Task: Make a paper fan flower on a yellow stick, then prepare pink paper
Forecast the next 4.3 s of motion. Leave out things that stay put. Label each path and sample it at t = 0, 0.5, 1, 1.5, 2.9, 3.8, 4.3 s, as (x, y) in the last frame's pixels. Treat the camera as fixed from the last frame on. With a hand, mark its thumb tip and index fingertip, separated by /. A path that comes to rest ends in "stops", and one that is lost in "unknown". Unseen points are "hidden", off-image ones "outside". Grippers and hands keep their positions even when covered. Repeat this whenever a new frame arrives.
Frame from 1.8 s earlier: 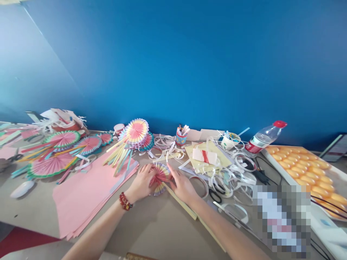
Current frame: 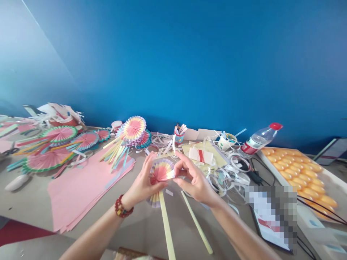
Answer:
pleated paper fan with yellow handle: (162, 179) (164, 192) (168, 195) (166, 183) (164, 195) stops
left hand: (165, 181)/(158, 157) (172, 193)/(171, 162) (173, 192)/(172, 166) (174, 183)/(162, 154) (174, 178)/(176, 175) stops
right hand: (176, 177)/(175, 152) (177, 174)/(177, 150) (170, 180)/(175, 155) (174, 171)/(180, 150) (176, 185)/(180, 183) (174, 184)/(177, 181) (175, 183)/(177, 180)

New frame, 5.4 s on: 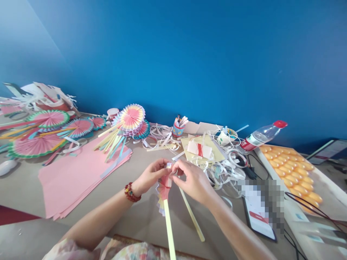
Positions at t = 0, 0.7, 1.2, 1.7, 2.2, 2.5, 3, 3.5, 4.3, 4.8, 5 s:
pleated paper fan with yellow handle: (165, 186) (166, 186) (166, 186) (165, 187) (166, 187) (166, 187) (165, 187) (167, 188) (164, 178) (167, 166) (167, 165)
left hand: (172, 169)/(172, 166) (168, 168)/(170, 164) (169, 167)/(171, 163) (172, 172)/(171, 164) (171, 170)/(171, 163) (170, 170)/(170, 162) (169, 170)/(171, 163) (172, 173)/(173, 167) (167, 164)/(167, 156) (168, 172)/(167, 166) (166, 171)/(166, 168)
right hand: (176, 176)/(176, 174) (173, 175)/(170, 170) (173, 174)/(173, 170) (173, 177)/(172, 171) (174, 175)/(172, 170) (174, 175)/(172, 169) (171, 176)/(174, 155) (174, 166)/(174, 168) (179, 180)/(175, 170) (176, 169)/(177, 169) (175, 169)/(176, 169)

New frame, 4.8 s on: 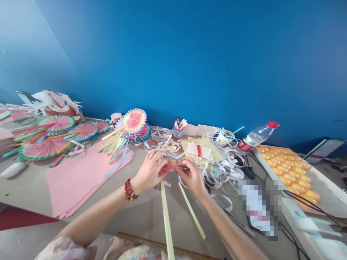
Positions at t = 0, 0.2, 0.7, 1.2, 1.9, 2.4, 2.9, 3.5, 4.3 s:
pleated paper fan with yellow handle: (168, 165) (168, 164) (169, 162) (164, 163) (165, 167) (164, 172) (171, 177) (169, 183) (176, 169)
left hand: (169, 171)/(168, 165) (167, 170)/(167, 167) (166, 165)/(164, 166) (162, 167)/(158, 150) (162, 171)/(165, 163) (165, 190)/(168, 164) (166, 192)/(169, 178) (171, 191)/(173, 182) (171, 202)/(178, 200)
right hand: (176, 168)/(177, 168) (175, 168)/(176, 168) (176, 166)/(177, 160) (179, 167)/(179, 167) (179, 169)/(178, 168) (182, 171)/(181, 170) (185, 169)/(185, 167) (174, 177)/(172, 174) (186, 180)/(181, 177)

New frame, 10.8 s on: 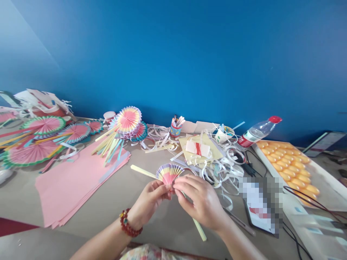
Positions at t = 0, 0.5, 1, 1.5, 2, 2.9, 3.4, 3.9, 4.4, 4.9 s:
pleated paper fan with yellow handle: (169, 175) (169, 175) (168, 175) (168, 175) (169, 177) (169, 177) (170, 181) (169, 184) (162, 176) (163, 176)
pale yellow paper stick: (198, 226) (198, 226) (198, 226) (198, 226) (198, 226) (198, 226) (198, 226) (198, 226) (198, 226) (191, 192)
left hand: (170, 185)/(169, 192) (172, 185)/(170, 190) (173, 186)/(174, 190) (173, 186)/(173, 190) (174, 187)/(177, 187) (174, 187)/(175, 191) (172, 191)/(171, 200) (168, 193)/(167, 201) (160, 184)/(159, 192) (161, 184)/(162, 192)
right hand: (179, 189)/(173, 189) (178, 188)/(176, 190) (178, 188)/(176, 189) (178, 188)/(176, 189) (179, 188)/(176, 191) (181, 187)/(179, 192) (189, 179)/(186, 183) (203, 166)/(201, 169) (200, 181)/(195, 182) (191, 193)/(188, 196)

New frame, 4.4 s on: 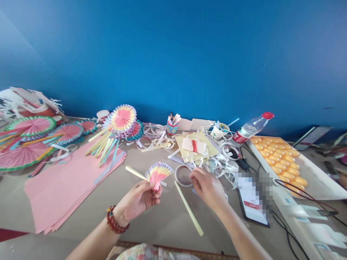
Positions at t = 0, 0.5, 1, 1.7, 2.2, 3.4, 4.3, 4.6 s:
pleated paper fan with yellow handle: (158, 175) (159, 175) (165, 180) (167, 187) (168, 192) stops
pale yellow paper stick: (189, 209) (186, 191) hidden hidden (172, 220) (176, 216) (174, 208) (173, 212)
left hand: (156, 183)/(155, 191) (157, 183)/(158, 192) (163, 189)/(164, 196) (166, 196)/(169, 202) (168, 201)/(171, 207) stops
right hand: (196, 178)/(191, 180) (187, 190)/(185, 193) (179, 202)/(177, 202) (177, 198)/(180, 198) (176, 203)/(179, 200) (175, 203)/(176, 200) (172, 200)/(176, 195) (174, 196)/(177, 196)

